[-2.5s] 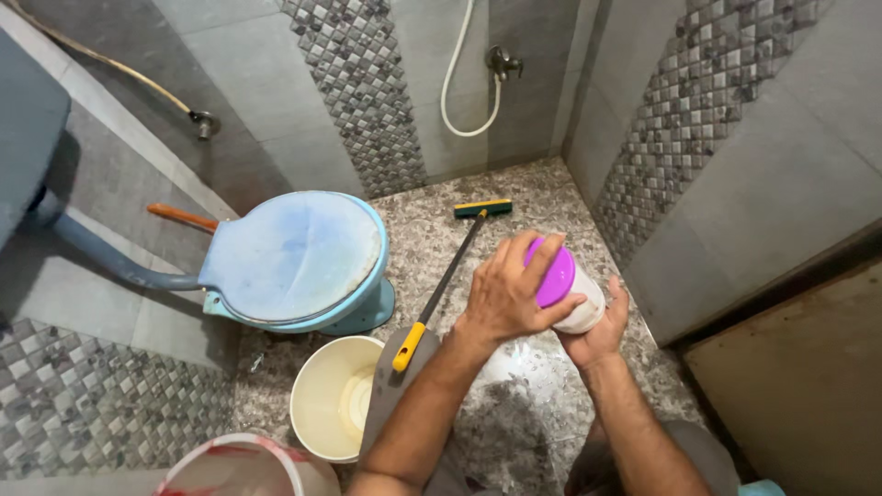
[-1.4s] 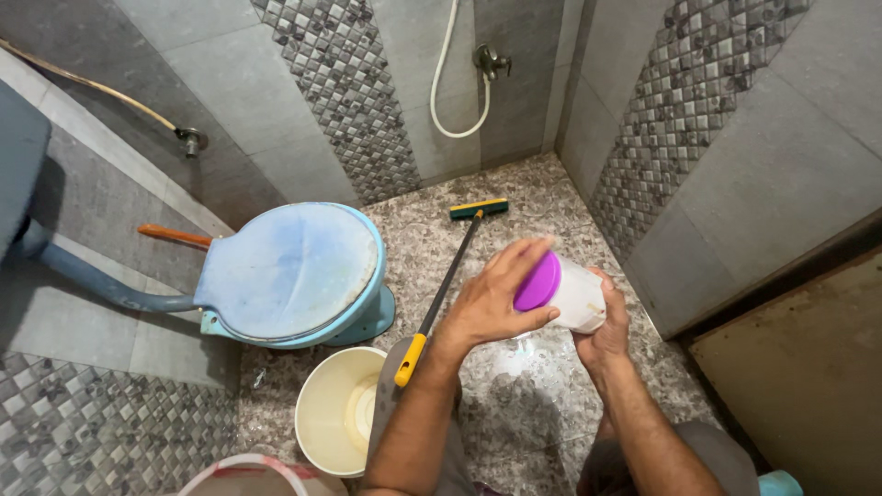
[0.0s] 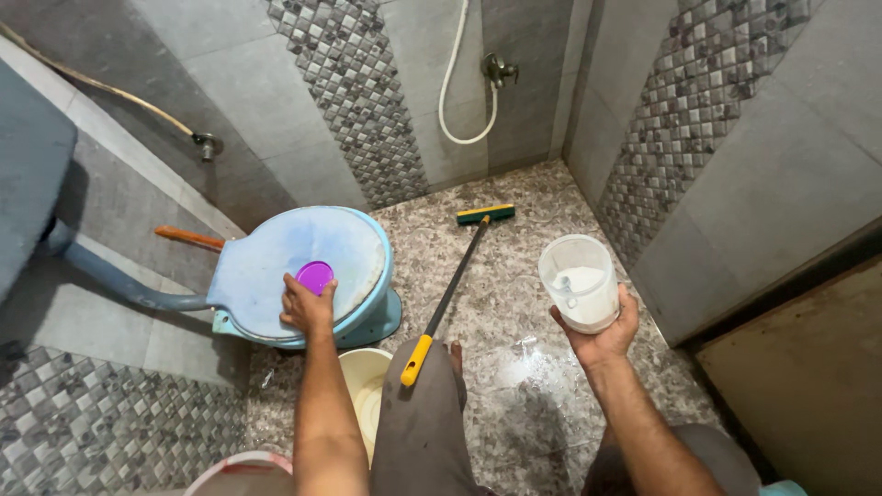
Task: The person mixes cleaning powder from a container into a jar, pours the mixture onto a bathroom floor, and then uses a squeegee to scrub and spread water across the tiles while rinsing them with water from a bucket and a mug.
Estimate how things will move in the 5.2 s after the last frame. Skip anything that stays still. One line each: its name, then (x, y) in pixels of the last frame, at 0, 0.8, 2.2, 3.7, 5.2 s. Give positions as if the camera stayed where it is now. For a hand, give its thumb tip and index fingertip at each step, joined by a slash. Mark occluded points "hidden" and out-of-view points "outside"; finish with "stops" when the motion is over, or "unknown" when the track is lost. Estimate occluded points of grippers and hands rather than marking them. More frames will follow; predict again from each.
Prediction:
clear plastic powder jar: (580, 284) (587, 303) (580, 296) (686, 260) (605, 279)
small clear plastic scoop: (565, 287) (568, 322) (576, 298) (553, 131) hidden
left hand: (338, 280)/(283, 273) (564, 310)/(569, 308) (557, 292)/(564, 288) (539, 128)/(534, 131) (590, 265)/(585, 263)
right hand: (627, 287)/(593, 268) (618, 288)/(579, 269) (617, 285)/(574, 266) (721, 291)/(694, 259) (645, 275)/(606, 253)

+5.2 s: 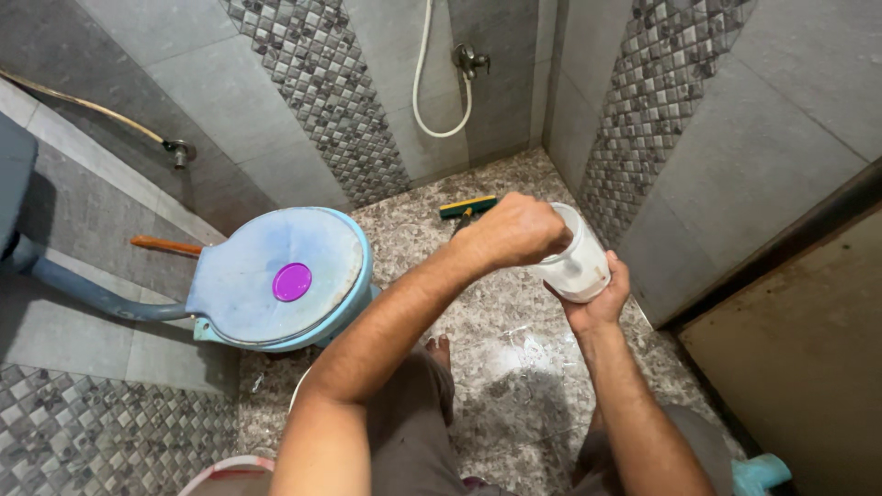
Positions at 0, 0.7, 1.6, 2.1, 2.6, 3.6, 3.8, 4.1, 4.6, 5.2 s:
clear plastic powder jar: (576, 259) (569, 252) (582, 246) (575, 247) (550, 260) (541, 263) (542, 262) (541, 261) (540, 263) (542, 273)
small clear plastic scoop: hidden (555, 239) (453, 173) (361, 161) (526, 238) (513, 237) (453, 179) (367, 160) (384, 169) hidden
left hand: (556, 245)/(552, 244) (545, 231)/(543, 226) (432, 171)/(433, 178) (353, 160)/(349, 163) (511, 227)/(511, 221) (490, 225)/(493, 226) (428, 179)/(432, 184) (360, 160)/(354, 165) (368, 173)/(369, 179) (516, 258)/(513, 254)
right hand: (613, 253)/(576, 234) (614, 253)/(579, 234) (627, 259)/(598, 238) (619, 257)/(591, 238) (592, 260)/(560, 243) (584, 263)/(552, 249) stops

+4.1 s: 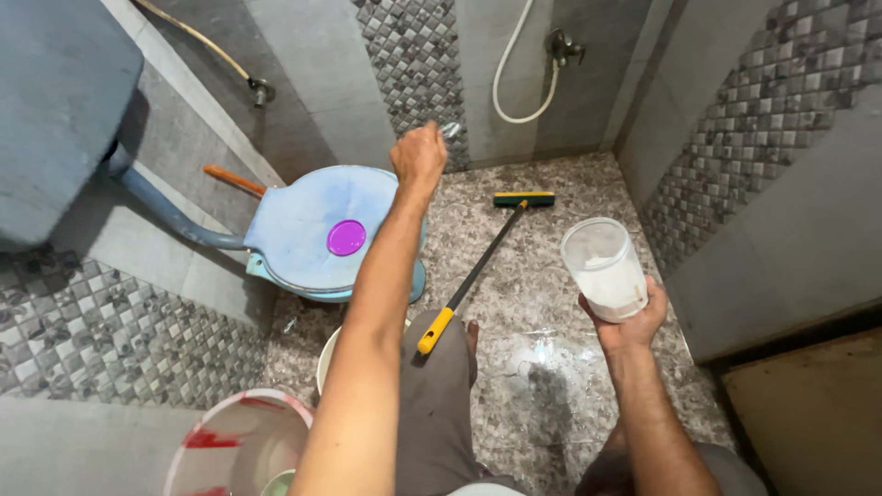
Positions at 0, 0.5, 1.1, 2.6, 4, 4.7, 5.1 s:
clear plastic powder jar: (605, 270) (603, 272) (605, 283) (661, 264) (814, 275) (701, 261) (635, 270)
small clear plastic scoop: (448, 131) (467, 143) hidden (599, 150) (625, 236) (616, 214) (623, 254)
left hand: (441, 130)/(433, 134) (451, 144)/(449, 151) (587, 262)/(584, 258) (565, 155)/(568, 163) (609, 248)/(605, 251) (584, 228)/(581, 227) (635, 230)/(627, 203)
right hand: (652, 279)/(618, 257) (652, 279)/(619, 258) (649, 280)/(615, 261) (708, 291)/(676, 261) (846, 323)/(821, 283) (744, 296)/(715, 264) (684, 288)/(652, 260)

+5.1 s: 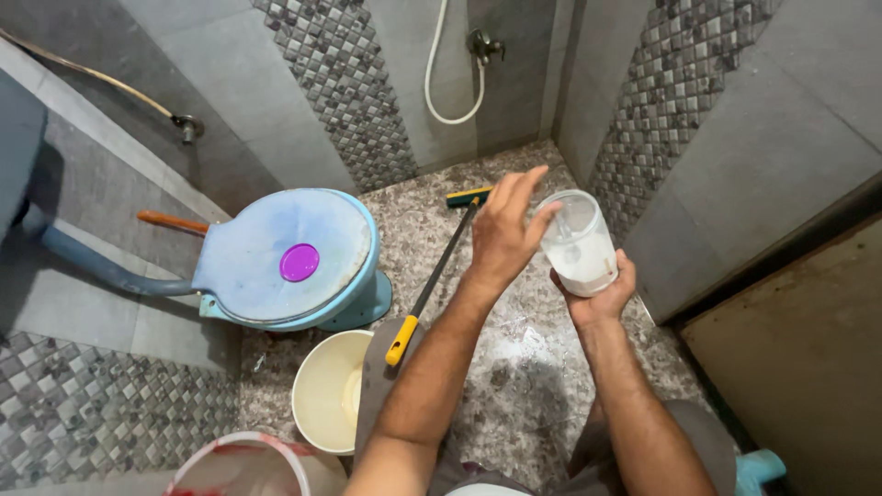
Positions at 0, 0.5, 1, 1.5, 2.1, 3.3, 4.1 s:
clear plastic powder jar: (577, 244) (561, 254) (543, 261) (536, 268) (473, 324) (525, 275) (530, 273)
purple jar lid: (299, 262) (299, 262) (299, 262) (306, 261) (316, 246) (503, 248) (509, 249)
small clear plastic scoop: (564, 231) (533, 247) (517, 258) (515, 264) (457, 326) hidden hidden
left hand: (558, 207)/(546, 183) (557, 263)/(514, 192) (338, 221)/(304, 197) (327, 268)/(303, 260) (339, 249)/(285, 234) (518, 270)/(507, 202) (520, 289)/(539, 219)
right hand: (622, 252)/(590, 232) (593, 263)/(559, 244) (575, 267)/(544, 249) (573, 270)/(541, 256) (504, 312)/(474, 307) (562, 272)/(536, 256) (567, 267)/(539, 252)

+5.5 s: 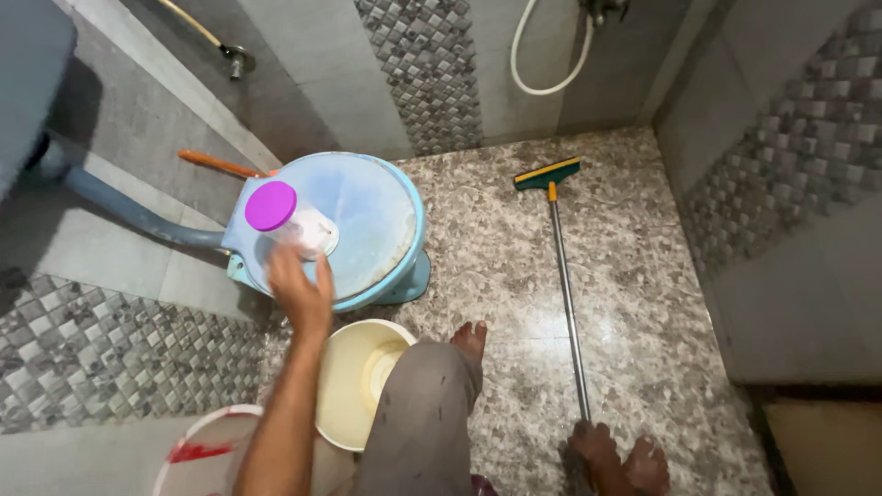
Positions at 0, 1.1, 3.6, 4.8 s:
clear plastic powder jar: (302, 229) (277, 254) stops
purple jar lid: (270, 205) (245, 232) stops
yellow and green long-handled squeegee brush: (569, 303) (621, 290) (632, 365) outside
blue mug with pale green interior: hidden (309, 444) (185, 488) (554, 463)
left hand: (323, 258)/(304, 252) (317, 434)/(313, 395) (174, 491)/(165, 490) (592, 447)/(583, 434)
right hand: (562, 434)/(573, 422) (644, 369)/(634, 357) (654, 361)/(650, 356) outside

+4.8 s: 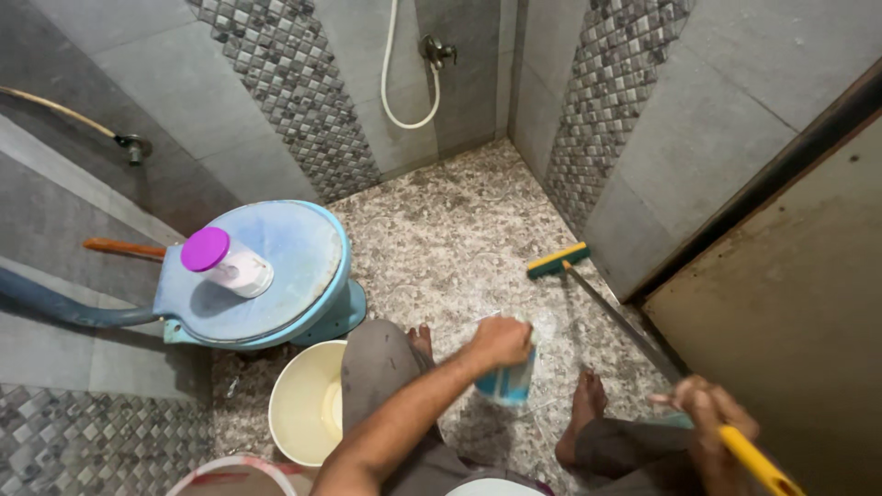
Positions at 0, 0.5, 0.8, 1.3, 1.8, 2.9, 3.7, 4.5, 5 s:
yellow and green long-handled squeegee brush: (650, 351) (577, 367) (583, 376) (516, 279) (538, 344) (430, 262) (482, 279) (528, 408) (539, 350)
blue mug with pale green interior: (506, 372) (441, 242) (463, 339) (397, 246) (245, 380) (288, 291) outside outside hidden
left hand: (527, 346)/(520, 342) (461, 258)/(449, 253) (482, 305)/(477, 298) (406, 252)/(390, 254) (258, 355)/(236, 355) (301, 297)/(281, 309) (218, 483)/(197, 486) outside (531, 456)/(516, 452)
right hand: (701, 397)/(688, 414) (611, 426)/(620, 421) (635, 427)/(631, 439) (531, 308)/(522, 311) (564, 370)/(555, 369) (446, 284)/(446, 288) (484, 309)/(483, 311) (450, 490)/(460, 475) (492, 405)/(502, 413)

